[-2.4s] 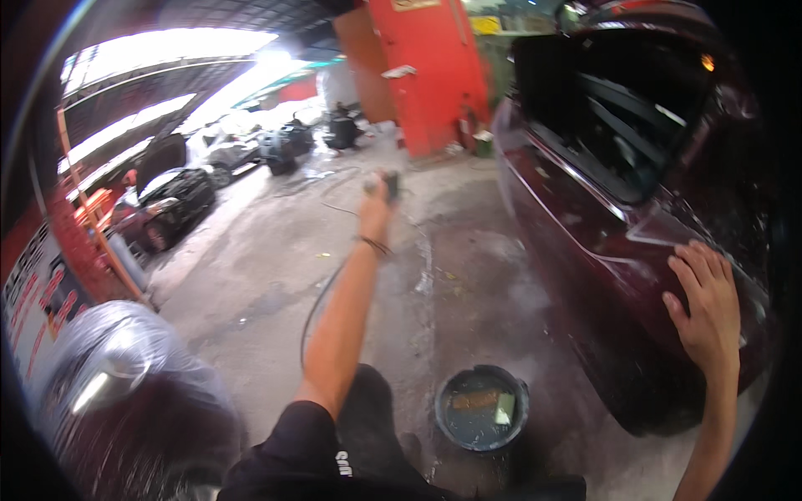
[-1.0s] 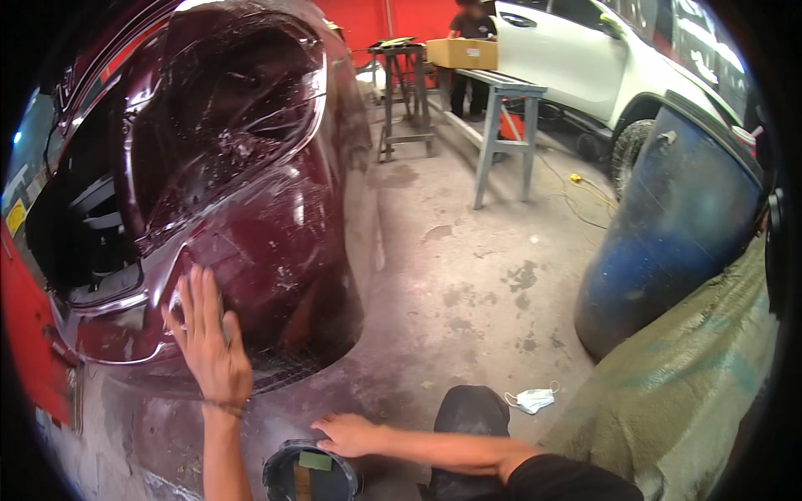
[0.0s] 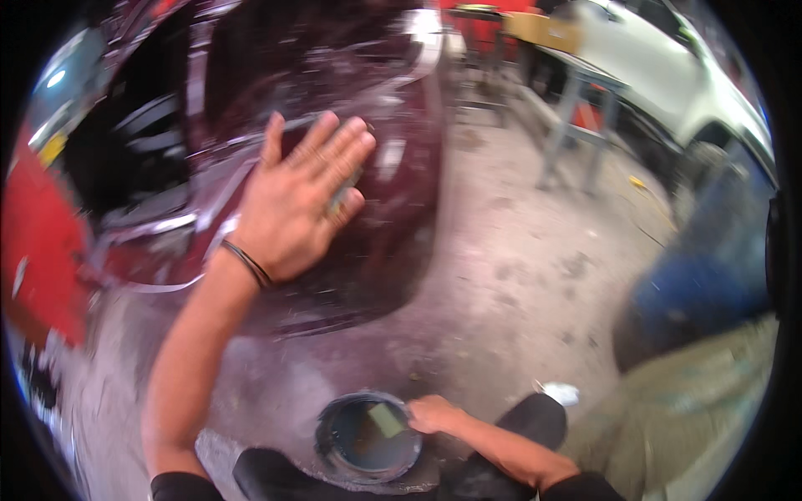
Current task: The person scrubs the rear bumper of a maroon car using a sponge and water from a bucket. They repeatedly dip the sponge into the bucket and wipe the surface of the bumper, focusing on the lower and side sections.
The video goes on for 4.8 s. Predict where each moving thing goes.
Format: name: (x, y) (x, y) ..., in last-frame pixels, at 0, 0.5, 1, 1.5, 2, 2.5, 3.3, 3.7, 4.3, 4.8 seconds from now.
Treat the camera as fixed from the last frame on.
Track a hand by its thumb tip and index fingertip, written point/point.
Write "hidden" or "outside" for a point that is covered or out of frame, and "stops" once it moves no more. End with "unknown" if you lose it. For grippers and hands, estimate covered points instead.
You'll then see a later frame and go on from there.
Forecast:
dark grey-green sanding sponge: (338, 195) (353, 190) (371, 184) (376, 225) hidden hidden hidden (375, 429) (384, 412) (265, 418)
right hand: (413, 422)/(415, 416) (395, 393)/(391, 383) (382, 382)/(376, 368) (380, 387)/(370, 372) (398, 366)/(388, 355) (393, 364)/(382, 355) (374, 374)/(357, 361) (367, 406)/(358, 402) (388, 423)/(369, 414) (269, 232)/(231, 214)

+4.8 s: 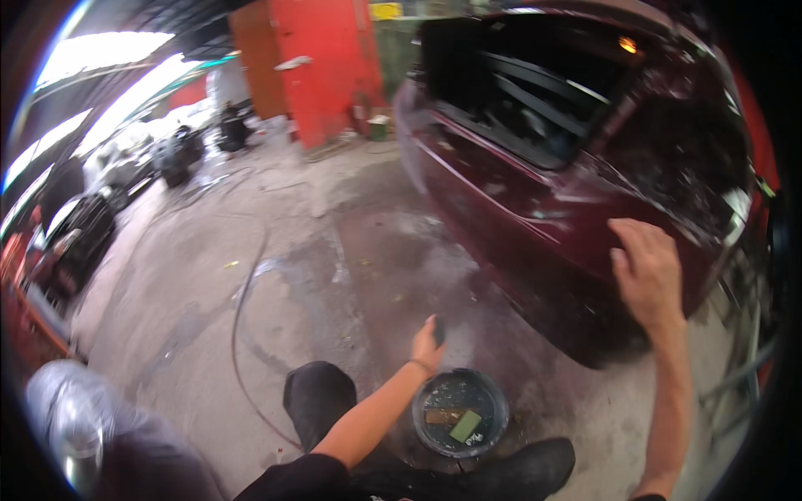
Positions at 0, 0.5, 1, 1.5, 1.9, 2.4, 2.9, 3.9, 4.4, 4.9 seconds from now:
dark grey-green sanding sponge: (437, 331) (494, 247) (527, 218) (529, 212) (474, 183) (497, 197) (502, 199) (576, 270) (622, 296) (651, 279)
left hand: (443, 320)/(444, 314) (494, 236)/(485, 225) (533, 228)/(510, 208) (540, 224)/(517, 201) (501, 194)/(482, 179) (520, 209)/(497, 194) (512, 203)/(487, 191) (579, 282)/(559, 243) (626, 307)/(609, 267) (647, 299)/(643, 255)
right hand: (619, 261)/(615, 229) (644, 252)/(640, 226) (656, 254)/(648, 229) unknown

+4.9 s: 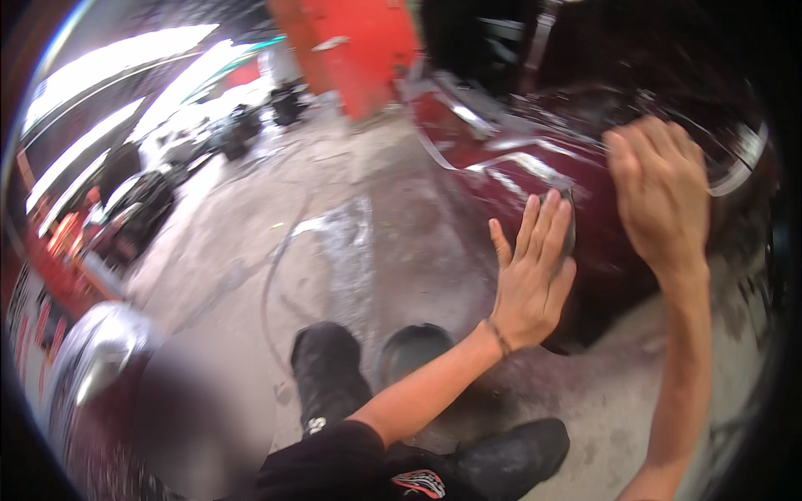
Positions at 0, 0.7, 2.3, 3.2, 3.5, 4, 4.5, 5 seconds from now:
dark grey-green sanding sponge: (564, 225) (442, 188) (463, 211) (428, 201) (418, 198) (425, 191) (432, 182) (432, 196)
left hand: (560, 252)/(548, 196) (464, 188)/(449, 166) (466, 214)/(452, 194) (426, 210)/(427, 203) (420, 201)/(421, 193) (413, 185)/(417, 169) (431, 180)/(424, 171) (431, 185)/(425, 176)
right hand: (618, 139)/(628, 149) (601, 144)/(605, 124) unknown

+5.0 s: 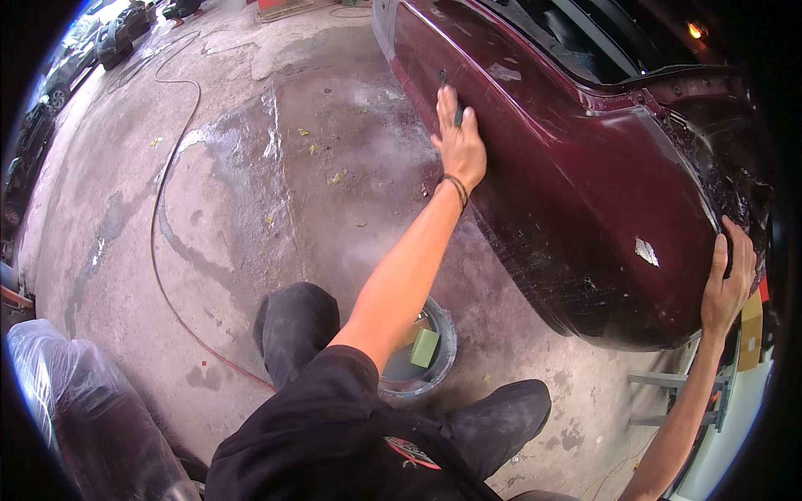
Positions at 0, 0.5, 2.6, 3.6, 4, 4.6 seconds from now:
dark grey-green sanding sponge: (457, 115) (497, 177) (433, 345) hidden hidden (416, 361)
left hand: (469, 102)/(446, 81) (512, 189)/(485, 152) (444, 352)/(434, 337) (448, 349)/(436, 347) (422, 343)/(411, 346) (430, 343)/(430, 335)
right hand: (724, 238)/(728, 220) (704, 243)/(712, 226) (599, 360)/(599, 335) (451, 340)/(431, 335) (420, 335)/(422, 335) (446, 347)/(436, 341)

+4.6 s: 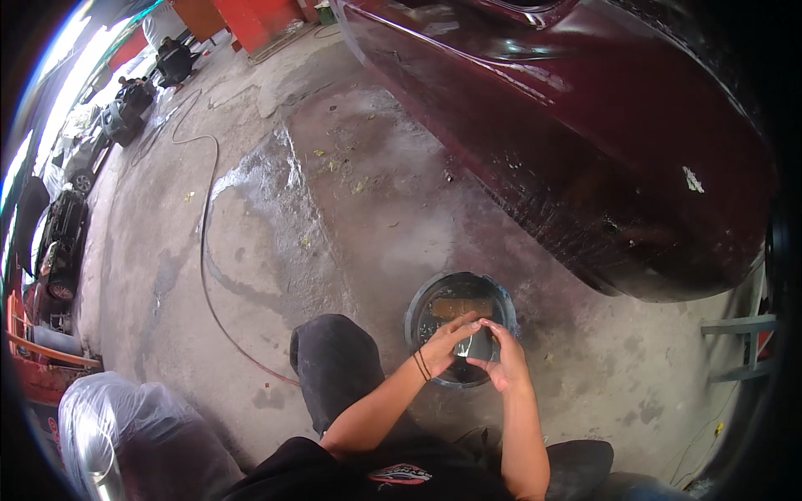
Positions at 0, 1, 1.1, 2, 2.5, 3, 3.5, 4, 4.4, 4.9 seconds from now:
dark grey-green sanding sponge: (464, 346) (474, 68) (411, 29) (389, 20) (397, 31) (503, 81) (442, 84) hidden hidden hidden
left hand: (474, 324)/(477, 317) (493, 74)/(447, 58) (440, 41)/(409, 33) (429, 30)/(412, 24) (431, 43)/(411, 32) (516, 84)/(470, 60) (467, 89)/(439, 67) (426, 84)/(409, 70) (435, 98)/(418, 85) (417, 74)/(402, 57)
right hand: (492, 325)/(481, 321) (702, 141)/(688, 86) (697, 140)/(682, 85) unknown

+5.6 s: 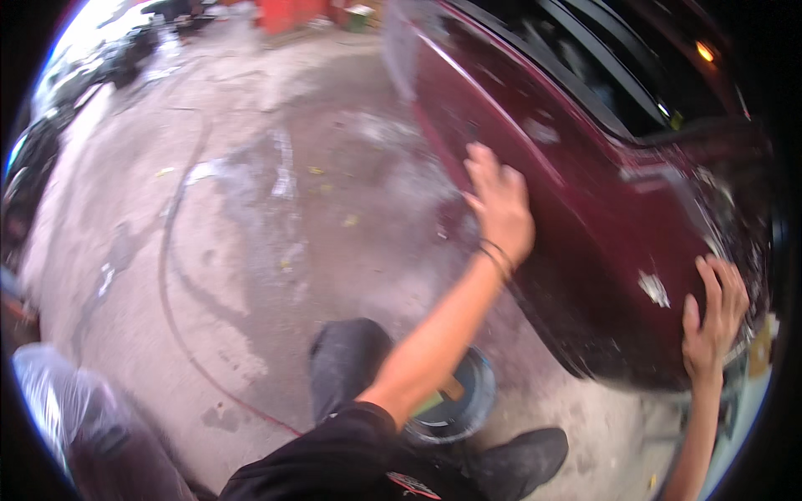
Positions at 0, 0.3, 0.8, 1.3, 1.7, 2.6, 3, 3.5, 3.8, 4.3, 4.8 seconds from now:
dark grey-green sanding sponge: hidden hidden (525, 209) (522, 204) (553, 243) (486, 149) (491, 142) hidden hidden hidden hidden
left hand: (514, 180)/(487, 152) (498, 164)/(475, 149) (530, 205)/(502, 175) (531, 211)/(505, 181) (551, 244)/(528, 208) (486, 167)/(479, 133) (485, 160)/(487, 123) (468, 155)/(460, 118) (510, 167)/(500, 125) (586, 213)/(577, 162) unknown
right hand: (701, 300)/(708, 262) (702, 300)/(709, 263) (707, 307)/(714, 269) (706, 317)/(715, 281) (708, 315)/(715, 281) (712, 325)/(721, 289) (716, 332)/(730, 295) (672, 304)/(693, 273) (663, 276)/(687, 261) (650, 264)/(668, 246) (676, 320)/(693, 288)

